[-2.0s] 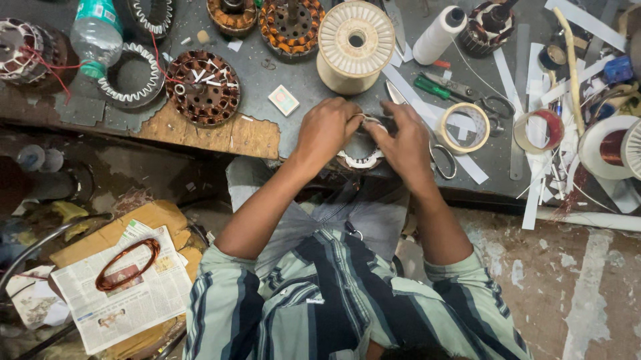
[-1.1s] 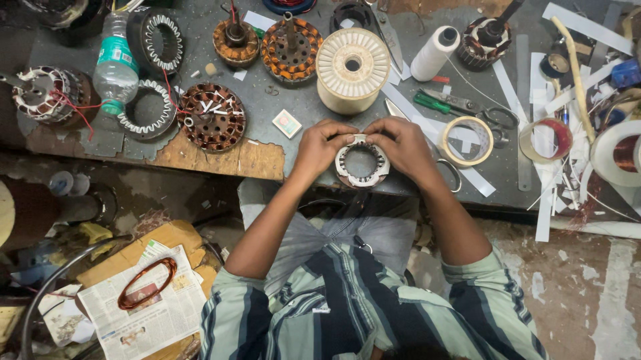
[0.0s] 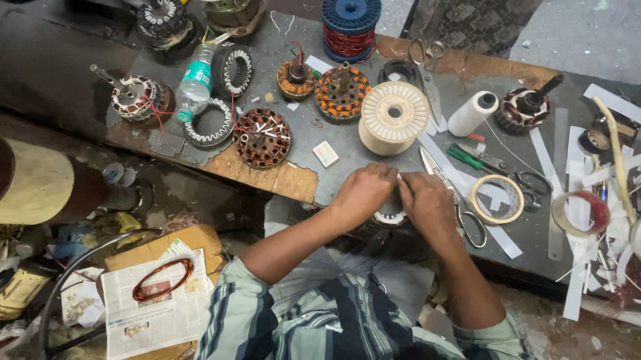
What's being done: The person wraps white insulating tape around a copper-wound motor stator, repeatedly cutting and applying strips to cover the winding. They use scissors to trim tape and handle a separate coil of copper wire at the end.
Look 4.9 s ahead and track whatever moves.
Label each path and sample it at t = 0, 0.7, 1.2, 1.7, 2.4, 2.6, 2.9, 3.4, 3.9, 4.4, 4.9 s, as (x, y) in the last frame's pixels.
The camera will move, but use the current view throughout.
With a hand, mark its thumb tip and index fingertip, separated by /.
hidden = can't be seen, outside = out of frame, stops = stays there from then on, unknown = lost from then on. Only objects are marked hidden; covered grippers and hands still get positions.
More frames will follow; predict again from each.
left hand: (383, 184)/(386, 177) (391, 183)/(391, 177) (382, 182)/(377, 182) (380, 182)/(377, 179) (388, 191)/(381, 195) (379, 193)/(374, 188) (364, 208)/(373, 183) (369, 205)/(373, 186) (410, 191)/(418, 182) (413, 193)/(415, 191) (416, 194)/(416, 194)
right hand: (400, 182)/(404, 176) (400, 183)/(406, 183) (398, 182)/(407, 184) (400, 187)/(406, 180) (402, 193)/(411, 197) (423, 197)/(425, 189) (425, 224)/(434, 200) (427, 206)/(429, 186) (420, 201)/(428, 203) stops

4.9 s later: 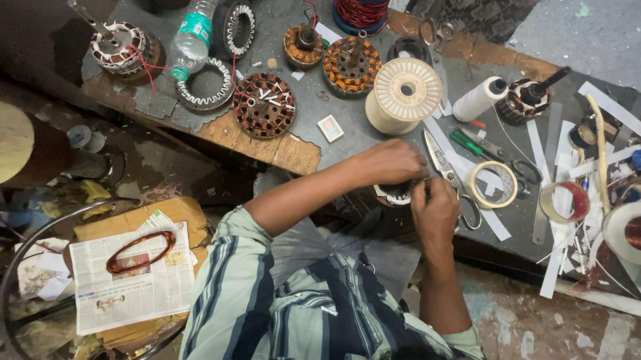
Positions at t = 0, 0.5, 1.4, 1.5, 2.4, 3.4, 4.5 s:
small copper-wound stator ring: (397, 182) (387, 179) (387, 175) (384, 178) (383, 180) (395, 179) (395, 179)
cream masking tape roll: (492, 184) (492, 184) (492, 184) (492, 184) (492, 184) (452, 182) (495, 352)
left hand: (415, 175)/(414, 175) (347, 161)/(366, 139) (356, 173)/(354, 175) (355, 176)/(351, 180) (379, 199)/(392, 163) (401, 194)/(415, 174) (307, 337)/(302, 328)
right hand: (420, 183)/(426, 187) (418, 195)/(427, 176) (418, 185)/(412, 191) (415, 185)/(416, 192) (414, 197)/(427, 179) (442, 206)/(447, 200) (476, 346)/(475, 334)

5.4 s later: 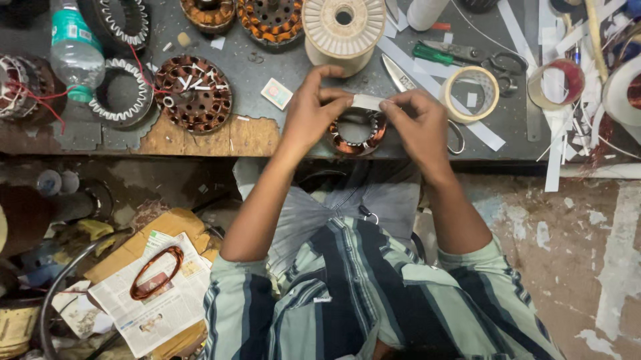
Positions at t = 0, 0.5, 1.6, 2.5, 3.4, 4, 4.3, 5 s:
small copper-wound stator ring: (357, 128) (354, 127) (359, 141) (351, 134) (352, 141) (351, 137) stops
strip of white tape: (367, 102) (357, 102) hidden (356, 107) hidden hidden hidden (334, 119)
left hand: (351, 101)/(342, 71) (351, 99)/(344, 71) (365, 109)/(362, 107) (358, 102)/(357, 86) (357, 112)/(359, 111) (350, 105)/(349, 107) (350, 112)/(347, 110) (322, 149)/(325, 133)
right hand: (385, 106)/(387, 105) (377, 108)/(382, 106) (368, 108)/(374, 97) (380, 112)/(380, 111) (369, 115)/(376, 109) (369, 113)/(380, 116) (369, 112)/(379, 115) (389, 121)/(377, 103)

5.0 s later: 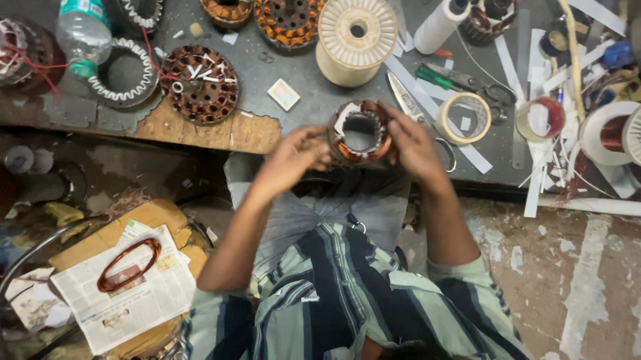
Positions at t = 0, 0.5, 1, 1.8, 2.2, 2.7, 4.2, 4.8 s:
cream masking tape roll: (464, 118) (464, 117) (412, 123) (487, 309) (464, 198) (473, 121) stops
strip of white tape: hidden hidden hidden hidden hidden (376, 127) (371, 107) (368, 105)
left hand: (326, 146)/(329, 131) (310, 140)/(307, 137) (390, 155)/(390, 106) (329, 311)/(323, 300) (308, 325)/(298, 308) (348, 128)/(342, 97) (363, 107)/(361, 98) (364, 108)/(361, 101)
right hand: (392, 126)/(382, 109) (442, 131)/(458, 114) (408, 153)/(413, 142) (449, 291)/(460, 283) (477, 198)/(482, 192) (398, 136)/(402, 120) (375, 115)/(385, 104) (375, 110)/(380, 101)

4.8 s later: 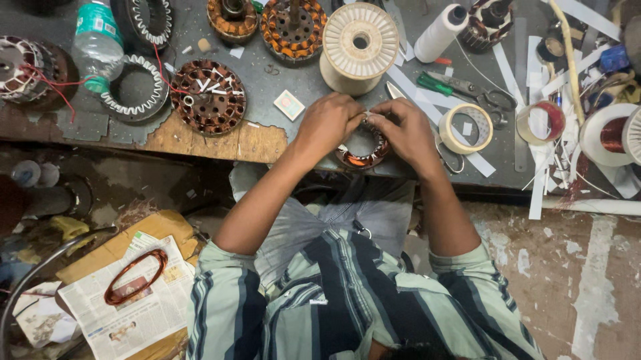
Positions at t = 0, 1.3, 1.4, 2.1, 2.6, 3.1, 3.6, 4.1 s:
strip of white tape: hidden hidden hidden hidden hidden (340, 137) (366, 157) (359, 156)
strip of white tape: (367, 116) hidden hidden (371, 118) (367, 118) (367, 113) (346, 132) hidden
left hand: (362, 118)/(359, 112) (364, 122)/(364, 118) (362, 123)/(362, 119) (360, 119)/(354, 123) (353, 124)/(351, 125) (347, 114)/(347, 113) (335, 141)/(333, 135) (348, 125)/(340, 123)
right hand: (373, 120)/(378, 111) (377, 123)/(382, 117) (378, 125)/(382, 120) (375, 123)/(384, 127) (371, 120)/(373, 113) (383, 164)/(390, 139) (393, 123)/(382, 110) (391, 124)/(384, 109)

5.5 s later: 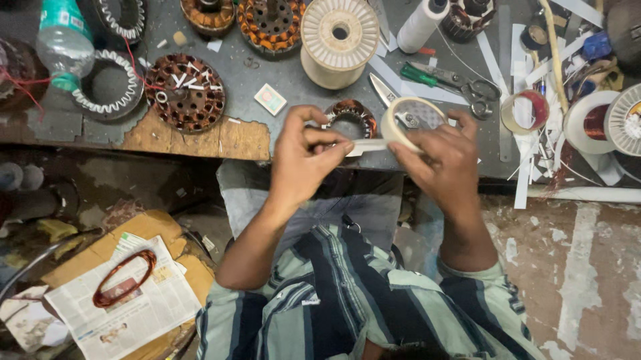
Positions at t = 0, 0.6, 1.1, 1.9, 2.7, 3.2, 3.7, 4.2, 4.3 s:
cream masking tape roll: (414, 127) (486, 298) (459, 112) stops
strip of white tape: hidden (343, 125) hidden hidden (330, 139) (331, 139) (332, 132) stops
strip of white tape: (368, 145) (368, 134) (368, 125) (352, 103) stops
left hand: (349, 145)/(324, 120) (303, 308)/(306, 293) (341, 134)/(330, 105) (338, 105)/(329, 69) (351, 100)/(346, 93) (352, 100)/(345, 97) (348, 104)/(348, 93) stops
right hand: (394, 147)/(405, 136) (431, 197)/(435, 191) (417, 128)/(417, 109) (368, 107)/(373, 103) (368, 104)/(374, 102) (359, 105)/(361, 91) (362, 102)/(364, 94) stops

